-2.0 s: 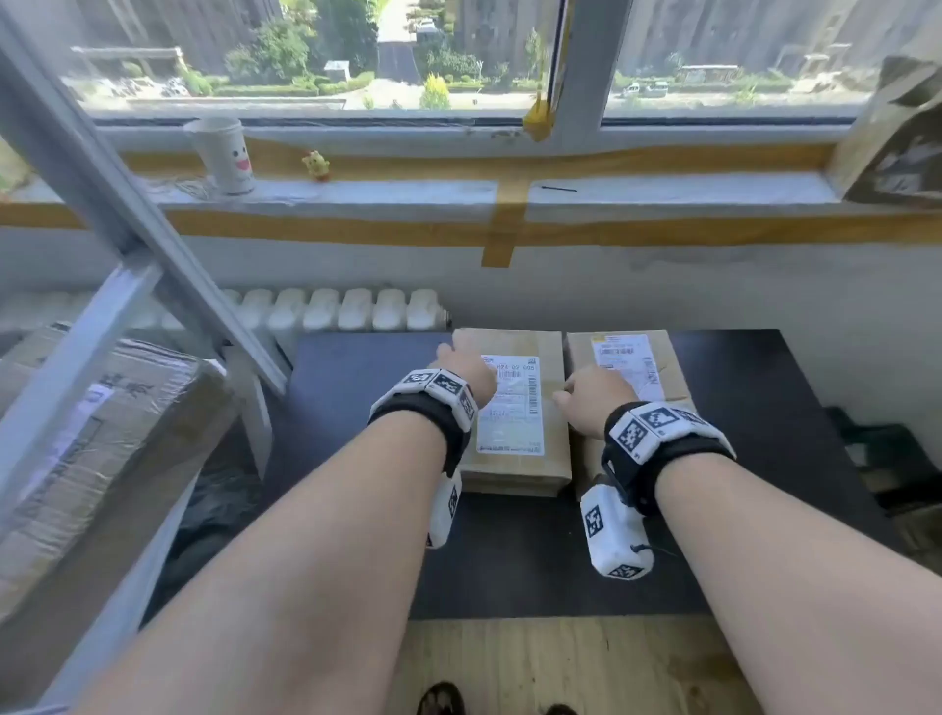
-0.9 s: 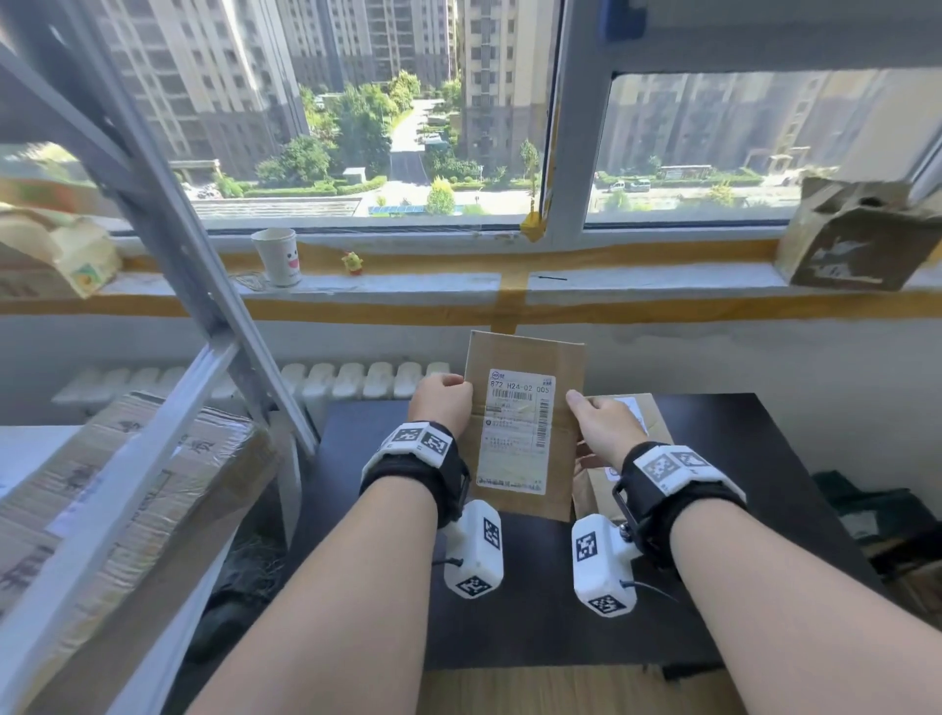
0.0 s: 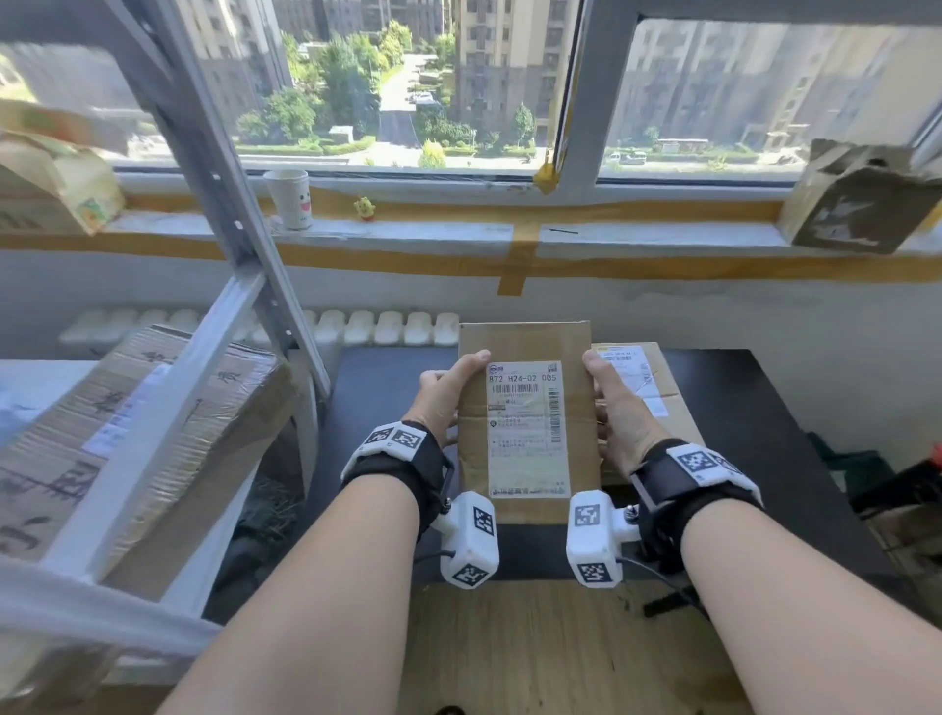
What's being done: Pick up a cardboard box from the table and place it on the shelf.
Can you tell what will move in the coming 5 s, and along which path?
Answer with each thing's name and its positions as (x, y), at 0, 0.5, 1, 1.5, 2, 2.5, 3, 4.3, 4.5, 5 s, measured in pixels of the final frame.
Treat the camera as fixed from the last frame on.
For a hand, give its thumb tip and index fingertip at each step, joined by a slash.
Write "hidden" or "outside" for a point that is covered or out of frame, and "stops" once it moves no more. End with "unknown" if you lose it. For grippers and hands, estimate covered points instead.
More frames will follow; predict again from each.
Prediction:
flat cardboard box with white label: (527, 422) (486, 591) outside outside hidden hidden hidden hidden hidden hidden
left hand: (493, 349)/(476, 373) (423, 558)/(447, 593) outside unknown
right hand: (586, 353)/(571, 389) (542, 511)/(520, 543) outside outside unknown

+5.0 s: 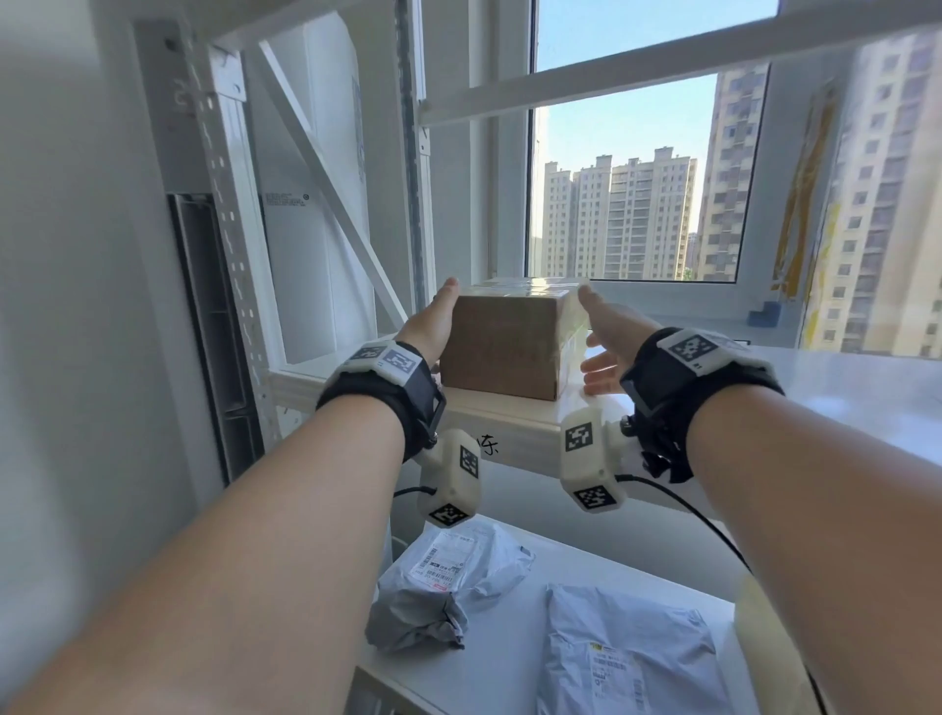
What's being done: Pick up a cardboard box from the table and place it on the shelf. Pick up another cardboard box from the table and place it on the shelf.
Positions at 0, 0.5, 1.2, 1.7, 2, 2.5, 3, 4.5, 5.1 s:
left hand: (466, 268)/(452, 321) (534, 372)/(529, 379) outside unknown
right hand: (579, 279)/(588, 328) (682, 372)/(690, 400) outside unknown

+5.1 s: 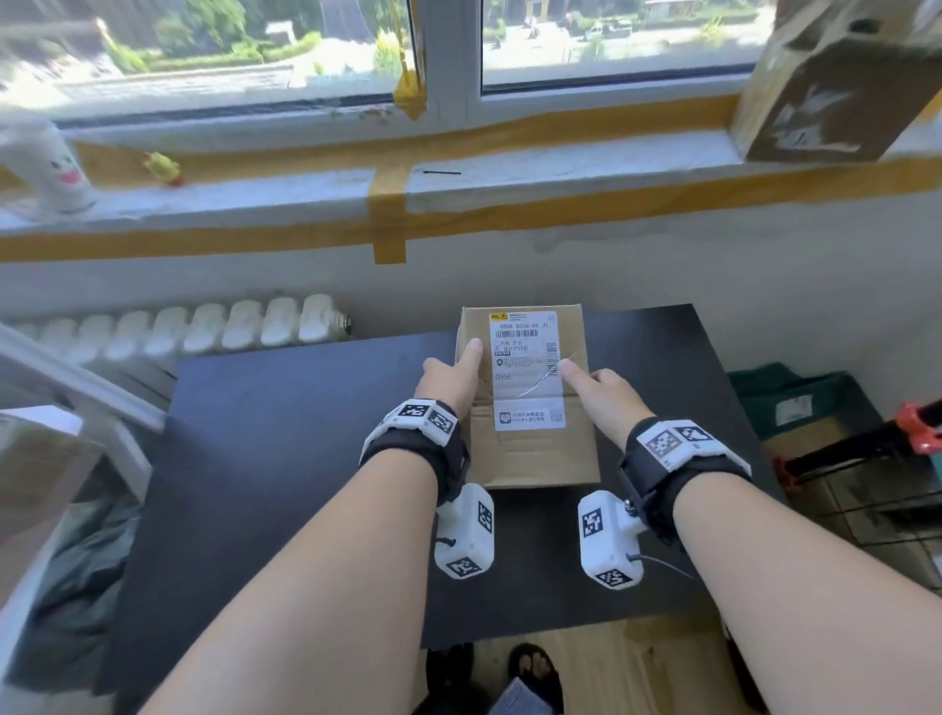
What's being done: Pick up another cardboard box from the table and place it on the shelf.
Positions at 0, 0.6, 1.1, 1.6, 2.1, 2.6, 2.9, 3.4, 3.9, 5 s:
cardboard box with yellow-marked label: (527, 395) (532, 366) (504, 395) (398, 471) outside outside hidden hidden hidden hidden
left hand: (482, 331)/(449, 366) (464, 287)/(442, 341) (445, 320)/(407, 366) (272, 439)/(320, 442) outside unknown
right hand: (561, 359)/(574, 383) (572, 307)/(560, 335) (540, 314)/(527, 343) (419, 383)/(429, 439) outside/(177, 708) unknown

